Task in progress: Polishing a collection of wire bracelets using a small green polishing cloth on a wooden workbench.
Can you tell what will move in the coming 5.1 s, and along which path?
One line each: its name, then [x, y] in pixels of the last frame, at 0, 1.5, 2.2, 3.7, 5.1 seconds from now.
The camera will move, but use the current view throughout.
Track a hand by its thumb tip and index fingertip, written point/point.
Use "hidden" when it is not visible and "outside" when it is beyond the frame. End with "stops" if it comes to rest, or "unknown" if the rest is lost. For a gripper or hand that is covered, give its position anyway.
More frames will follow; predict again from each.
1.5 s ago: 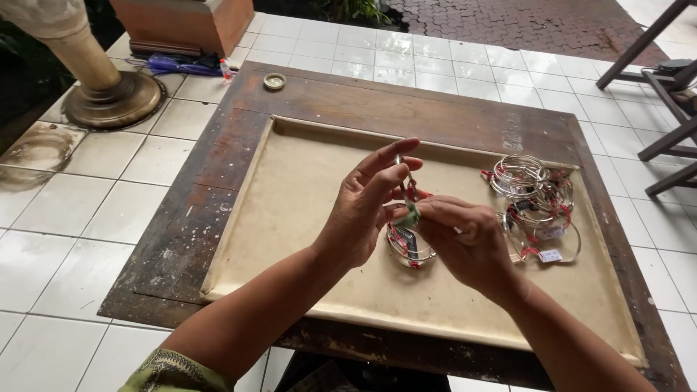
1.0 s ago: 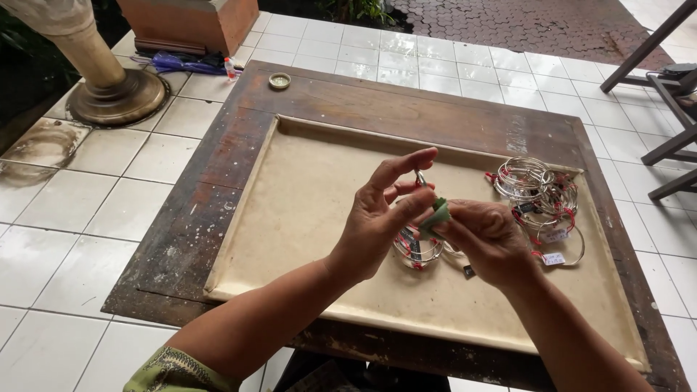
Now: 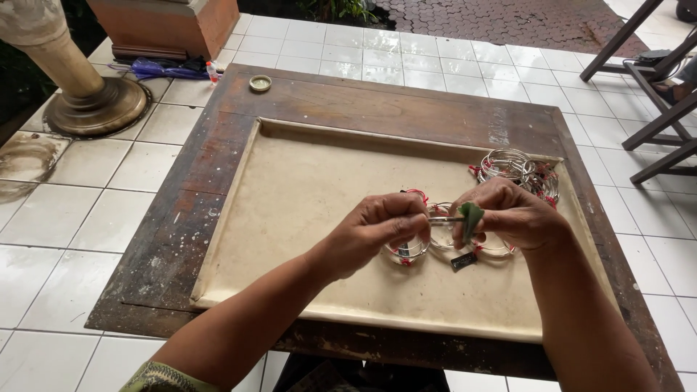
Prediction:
small green polishing cloth: [469, 219] [471, 203] [427, 216] [425, 214] [466, 194]
thin silver wire bracelet: [438, 221] [440, 208] [421, 214] [413, 217] [437, 207]
left hand: [423, 219]/[433, 229] [415, 209]/[425, 230] [419, 219]/[420, 236] [417, 218]/[423, 239] [411, 201]/[422, 219]
right hand: [472, 224]/[454, 237] [473, 208]/[457, 220] [439, 224]/[424, 227] [441, 222]/[426, 229] [475, 195]/[465, 222]

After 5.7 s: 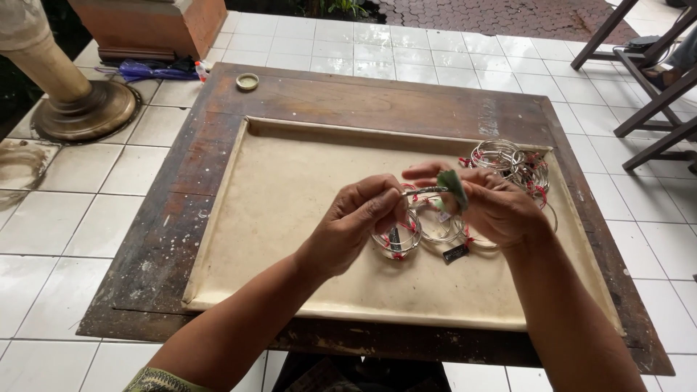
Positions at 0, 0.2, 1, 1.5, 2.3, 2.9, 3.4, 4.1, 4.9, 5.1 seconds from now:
small green polishing cloth: [453, 187] [439, 193] [428, 190] [436, 185] [447, 193] [442, 184] [445, 162] [424, 184] [471, 159] [549, 142]
thin silver wire bracelet: [421, 199] [414, 201] [413, 200] [411, 194] [422, 204] [426, 208] [426, 199] [415, 208] [424, 190] [405, 225]
left hand: [394, 191]/[404, 206] [398, 190]/[410, 214] [398, 191]/[407, 214] [395, 186]/[407, 206] [399, 202]/[410, 220] [414, 209]/[424, 230] [406, 195]/[422, 204] [411, 200]/[426, 208] [420, 223]/[422, 229] [403, 243]/[405, 243]
right hand: [460, 184]/[451, 214] [449, 188]/[448, 218] [439, 189]/[438, 217] [444, 185]/[437, 215] [461, 191]/[454, 220] [456, 168]/[458, 202] [462, 151]/[433, 176] [432, 186]/[420, 156] [463, 177]/[451, 179] [521, 154]/[538, 157]

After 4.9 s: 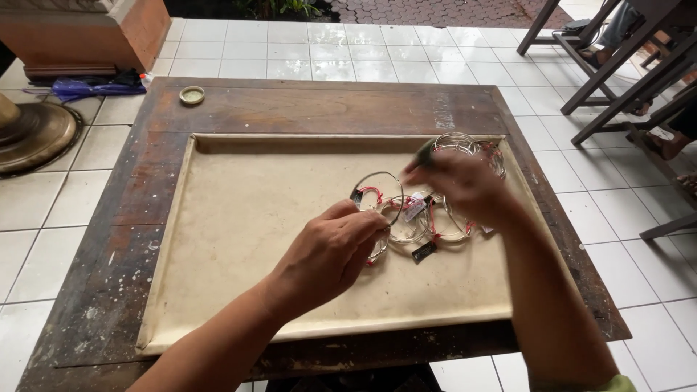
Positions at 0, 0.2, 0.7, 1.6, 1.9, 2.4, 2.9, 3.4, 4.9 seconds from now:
small green polishing cloth: [425, 159] [498, 133] [484, 136] [423, 166] [413, 179] [368, 184] [382, 177] [376, 174] [379, 181]
thin silver wire bracelet: [379, 199] [368, 233] [367, 233] hidden hidden hidden hidden hidden hidden
silver bangle with red tie: hidden hidden hidden [366, 195] [369, 200] [370, 209] [379, 207] [382, 208] [372, 207]
left hand: [379, 233]/[383, 238] [369, 251]/[370, 251] [384, 241]/[384, 205] [362, 204]/[373, 198] [372, 210]/[381, 206] [373, 214]/[383, 221] [374, 216]/[384, 226] [376, 231]/[383, 235] [369, 207]/[381, 221]
right hand: [419, 178]/[408, 181] [473, 147]/[490, 148] [462, 165]/[462, 158] [428, 167]/[404, 159] [416, 184]/[414, 168] [379, 201]/[361, 191] [382, 192]/[377, 181] [375, 183]/[369, 176] [384, 189]/[373, 185]

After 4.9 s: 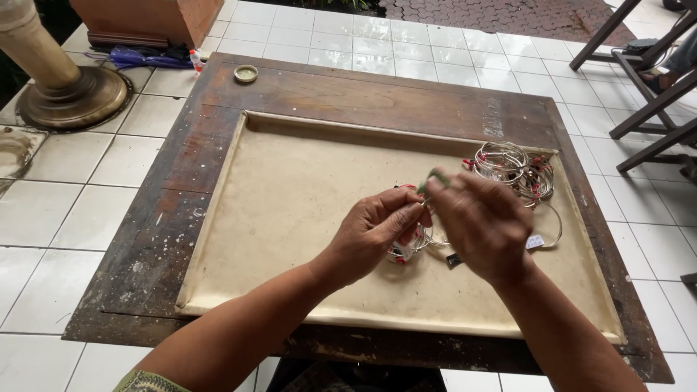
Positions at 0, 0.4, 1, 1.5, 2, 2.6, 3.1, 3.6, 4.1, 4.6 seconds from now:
silver bangle with red tie: [423, 205] [435, 215] [419, 204] [423, 203] [423, 206] [418, 204] [420, 197] [425, 198] [417, 205] [423, 206]
left hand: [421, 204]/[431, 220] [433, 219]/[439, 238] [415, 203]/[426, 213] [418, 204]/[432, 214] [415, 205]/[428, 218] [413, 201]/[427, 215] [414, 201]/[426, 215] [414, 203]/[426, 221] stops
right hand: [436, 189]/[427, 183] [436, 183]/[433, 172] [424, 199]/[414, 189] [435, 187]/[428, 180] [438, 191]/[425, 188] [427, 189]/[420, 183] [432, 189]/[429, 181] [426, 188]/[424, 181] [424, 200]/[416, 194] [433, 188]/[428, 178]

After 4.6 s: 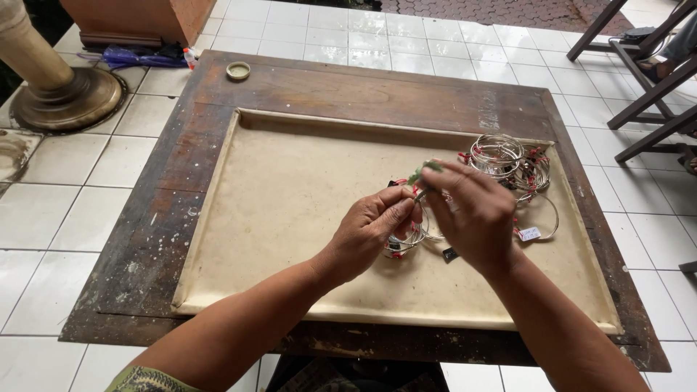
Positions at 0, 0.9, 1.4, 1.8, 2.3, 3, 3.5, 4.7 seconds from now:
small green polishing cloth: [425, 171] [423, 174] [425, 192] [389, 219] [393, 219] [399, 218] [404, 214] [388, 214]
silver bangle with red tie: [417, 200] [425, 191] [405, 186] [389, 193] [389, 195] [389, 184] [388, 185] [382, 189]
left hand: [409, 199]/[421, 218] [413, 202]/[424, 218] [379, 168]/[397, 177] [375, 159]/[396, 154] [402, 185]/[400, 162] [394, 180]/[389, 153] [389, 177]/[386, 144] [369, 156]/[401, 161]
right hand: [427, 181]/[422, 171] [434, 173]/[431, 166] [425, 197]/[423, 188] [392, 225]/[391, 208] [392, 214]/[394, 206] [405, 221]/[401, 209] [399, 219]/[398, 208] [392, 220]/[388, 209]

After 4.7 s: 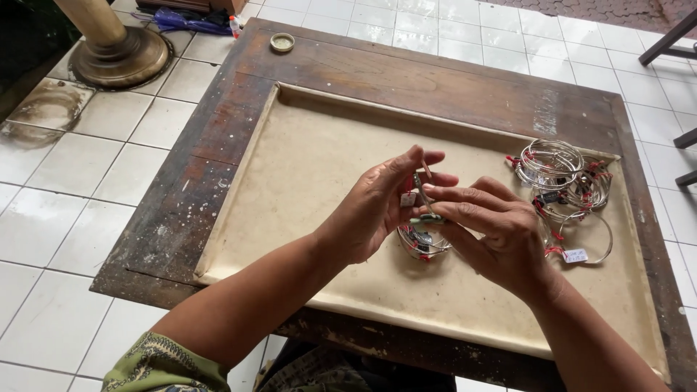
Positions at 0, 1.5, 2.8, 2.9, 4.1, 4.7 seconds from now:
small green polishing cloth: [426, 216] [486, 186] hidden hidden hidden hidden
silver bangle with red tie: [423, 187] [461, 185] [458, 197] [458, 205] [458, 206] [463, 199]
left hand: [415, 151]/[446, 159] [429, 172]/[437, 187] [449, 199]/[458, 219] [452, 205]/[460, 225] [449, 206]/[459, 223] [458, 212]/[461, 234]
right hand: [429, 222]/[426, 210] [488, 178]/[482, 175] [474, 178]/[459, 169] [468, 193]/[456, 180] [469, 186]/[461, 183] [478, 178]/[469, 175]

